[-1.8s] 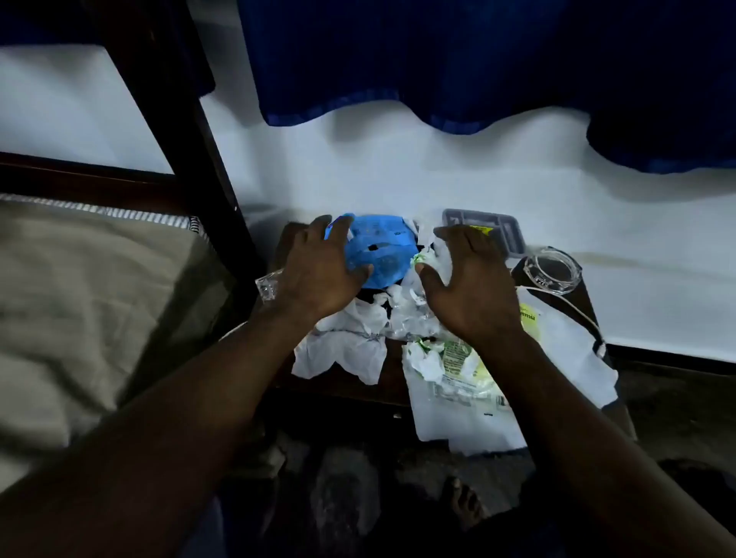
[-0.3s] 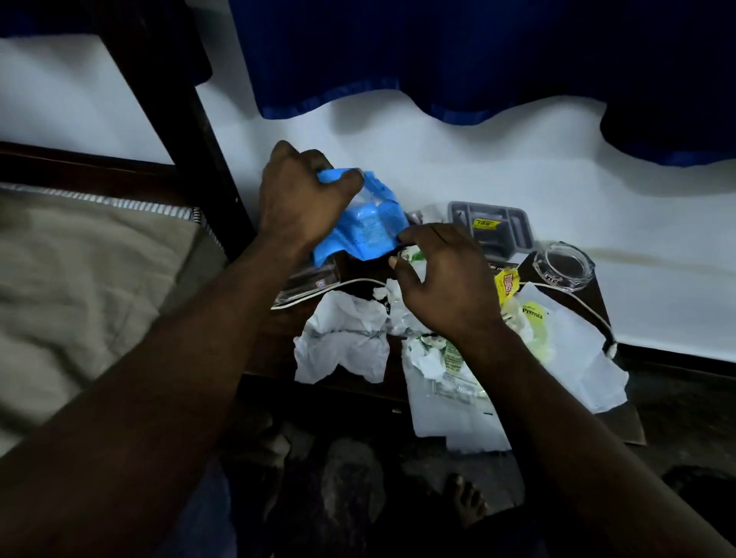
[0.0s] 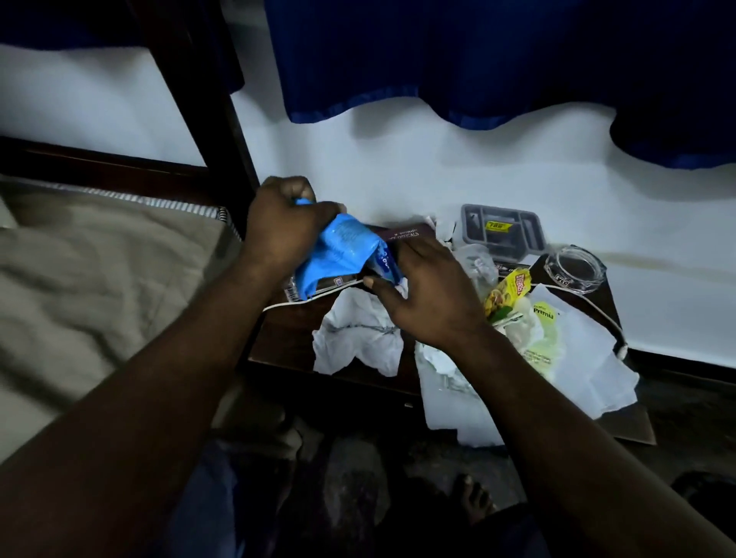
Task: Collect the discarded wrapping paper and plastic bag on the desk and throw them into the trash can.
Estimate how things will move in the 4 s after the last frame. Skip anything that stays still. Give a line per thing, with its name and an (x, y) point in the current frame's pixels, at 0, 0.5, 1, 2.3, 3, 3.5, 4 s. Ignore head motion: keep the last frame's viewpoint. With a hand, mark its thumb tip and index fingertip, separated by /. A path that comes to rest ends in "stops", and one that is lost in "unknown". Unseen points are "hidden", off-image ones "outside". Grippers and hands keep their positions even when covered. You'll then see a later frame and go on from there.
blue plastic wrapper: (343, 250) (351, 251) (353, 236) (386, 301) (400, 295) (387, 252) (378, 258)
large crumpled white paper: (358, 335) (358, 335) (358, 335) (478, 242) (572, 243) (559, 231) (530, 262)
crumpled clear plastic bag: (475, 267) (475, 267) (475, 267) (475, 267) (489, 267) (472, 207) (447, 216)
left hand: (338, 208)/(305, 222) (337, 167)/(327, 191) (334, 225)/(332, 204) (437, 263)/(439, 247) (441, 257)/(445, 234) (394, 195)/(406, 188) (402, 211)/(398, 198)
right hand: (374, 274)/(389, 259) (349, 246)/(343, 238) (382, 254)/(378, 238) (485, 214)/(495, 239) (580, 240)/(582, 238) (550, 236)/(543, 241) (539, 234)/(519, 236)

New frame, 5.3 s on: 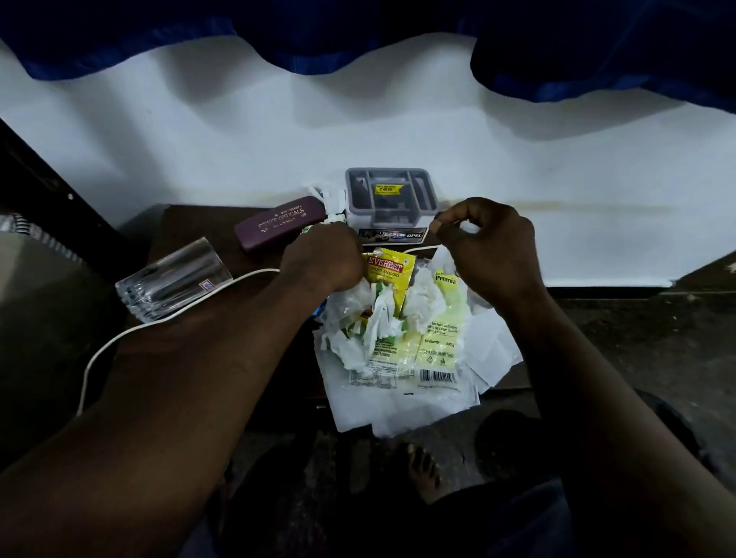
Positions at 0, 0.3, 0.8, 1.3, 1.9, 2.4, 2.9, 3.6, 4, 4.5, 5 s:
blue plastic wrapper: (319, 309) (303, 288) (260, 253) (250, 278) (272, 284) (290, 278) (415, 305) hidden hidden outside outside
large crumpled white paper: hidden hidden (454, 244) hidden hidden hidden (520, 266) (689, 308) outside outside hidden
crumpled clear plastic bag: (347, 304) (336, 279) (301, 227) (295, 265) (311, 274) (333, 259) (455, 255) hidden hidden outside outside
yellow spice packet: (389, 276) (382, 247) (331, 174) (306, 230) (331, 241) (357, 212) (513, 167) outside outside outside outside
pale green printed plastic pouch: (416, 343) (416, 343) (416, 343) (416, 343) (409, 303) (416, 242) (530, 242) outside outside outside outside
left hand: (360, 259)/(357, 252) (357, 232)/(340, 230) (294, 144)/(291, 168) (308, 199)/(288, 185) (318, 207)/(319, 208) (333, 177)/(335, 185) (458, 177)/(432, 198) outside/(679, 282) outside/(693, 283) outside outside
right hand: (442, 219)/(436, 226) (438, 208)/(445, 224) (464, 153)/(435, 210) (464, 262)/(469, 257) (432, 250)/(445, 250) (458, 195)/(472, 205) (571, 169)/(490, 192) outside/(669, 227) outside/(725, 262) outside outside

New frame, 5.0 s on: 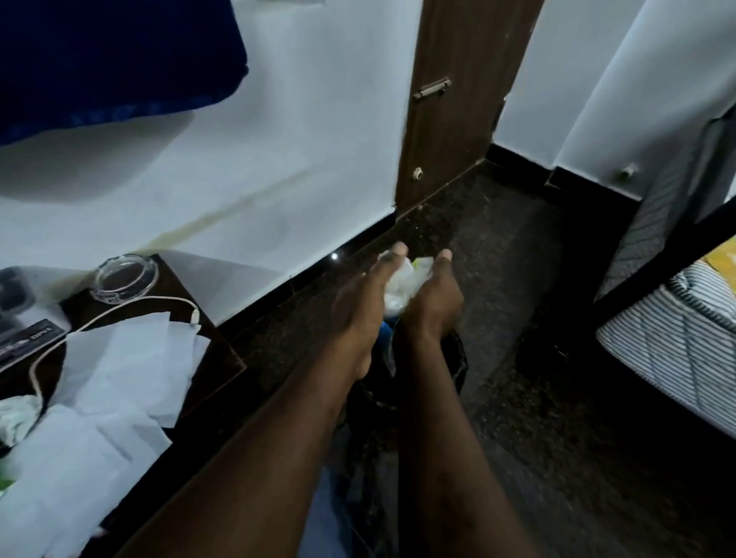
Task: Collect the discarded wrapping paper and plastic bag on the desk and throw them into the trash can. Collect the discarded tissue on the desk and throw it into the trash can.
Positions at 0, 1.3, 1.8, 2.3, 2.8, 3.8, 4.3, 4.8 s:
crumpled clear plastic bag: (399, 288) (389, 338) hidden hidden hidden hidden hidden hidden
yellow spice packet: (414, 265) (377, 343) hidden hidden hidden hidden hidden hidden
pale green printed plastic pouch: (422, 272) (407, 339) (389, 353) (369, 369) (369, 369) hidden hidden hidden
left hand: (402, 254)/(409, 268) (391, 344)/(395, 348) unknown
right hand: (443, 249)/(411, 268) (400, 344)/(415, 339) (384, 364)/(393, 352) (394, 338)/(397, 338) (325, 309)/(331, 313) outside outside outside

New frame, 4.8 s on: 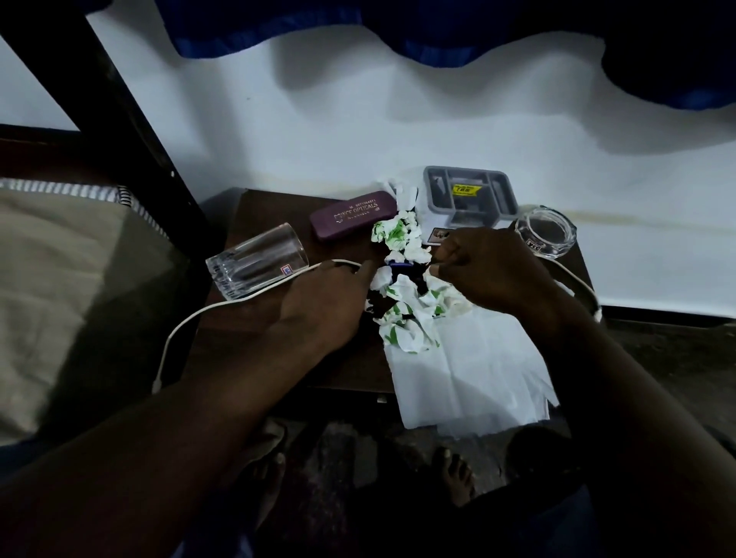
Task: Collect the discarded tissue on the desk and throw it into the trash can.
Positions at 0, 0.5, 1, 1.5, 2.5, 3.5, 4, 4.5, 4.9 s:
small white tissue scrap: (381, 278) (372, 289) (375, 292) (377, 291) hidden hidden hidden hidden hidden
green-stained crumpled tissue: (412, 299) (412, 299) (412, 299) (418, 285) (486, 273) (487, 289) (492, 299) (498, 300) (492, 304)
green-stained crumpled tissue: (406, 333) (406, 333) (406, 333) (406, 333) (406, 333) (404, 332) (392, 276) (388, 233) (382, 255)
left hand: (350, 300)/(366, 264) (352, 264)/(352, 251) (389, 253)/(399, 281) (375, 259)/(379, 269) (376, 266)/(365, 264) (410, 298)/(388, 295) (399, 232)/(396, 243) (403, 174)/(392, 218) (383, 245)/(393, 222)
right hand: (430, 267)/(441, 264) (486, 251)/(484, 256) (466, 288)/(471, 282) (440, 286)/(441, 274) (455, 237)/(485, 242) (485, 250)/(472, 250) (438, 245)/(452, 259) (470, 257)/(464, 263) (458, 265)/(462, 275)

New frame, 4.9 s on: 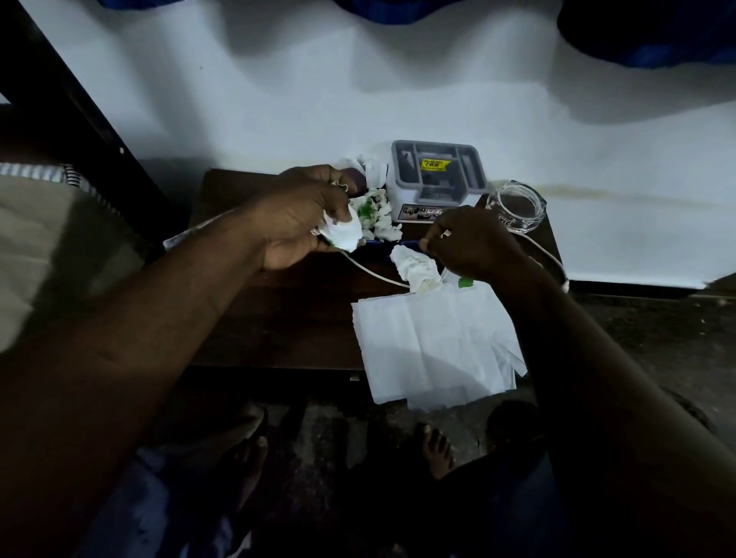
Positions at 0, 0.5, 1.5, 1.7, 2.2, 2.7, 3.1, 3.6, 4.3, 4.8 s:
green-stained crumpled tissue: (461, 280) (450, 291) (500, 211) (508, 212) (495, 219) (469, 230) (459, 231) hidden hidden hidden
green-stained crumpled tissue: (342, 230) (324, 221) hidden hidden hidden hidden hidden (300, 162) (282, 150) (295, 159)
crumpled white tissue wad: (415, 268) (405, 264) (476, 173) (501, 179) (479, 186) (456, 193) (444, 195) hidden hidden hidden
green-stained crumpled tissue: (376, 216) (376, 216) (376, 216) (376, 216) (376, 216) (376, 216) (376, 216) (376, 216) (337, 210) hidden
left hand: (345, 221)/(353, 195) (334, 210)/(353, 211) (326, 256)/(321, 243) (323, 256)/(320, 244) (319, 235)/(316, 233) (315, 254)/(314, 243) (321, 258)/(311, 255) (305, 188)/(314, 193) (316, 150)/(311, 190) (323, 169)/(321, 197)
right hand: (426, 241)/(430, 251) (401, 264)/(414, 248) (491, 181)/(496, 173) (498, 135)/(481, 159) (465, 197)/(459, 165) (456, 138)/(442, 176) (436, 142)/(424, 176) (372, 162)/(372, 201) (349, 210)/(352, 200) (342, 196)/(341, 179)

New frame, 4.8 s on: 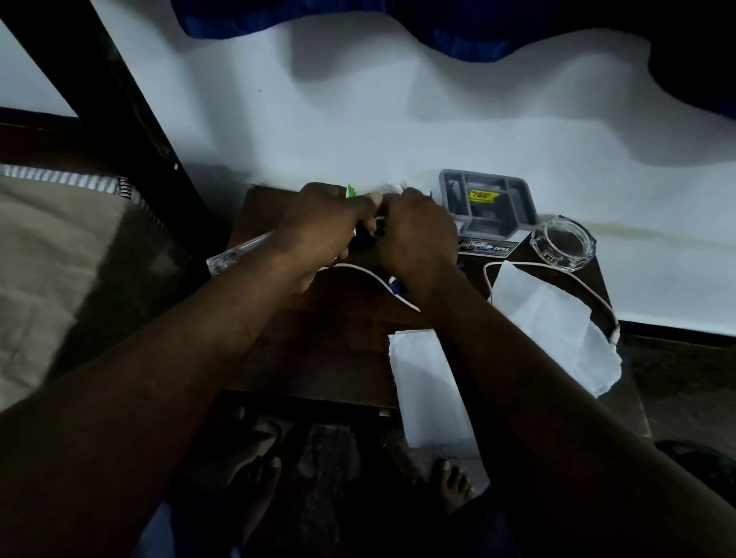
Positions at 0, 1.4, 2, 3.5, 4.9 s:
left hand: (373, 200)/(369, 228) (436, 248)/(412, 226) (396, 185)/(407, 194) (386, 229)/(376, 225) (368, 237)/(362, 227)
right hand: (386, 226)/(385, 208) (552, 179)/(530, 185) (536, 186)/(547, 177) (428, 225)/(428, 229) (385, 251)/(396, 243)

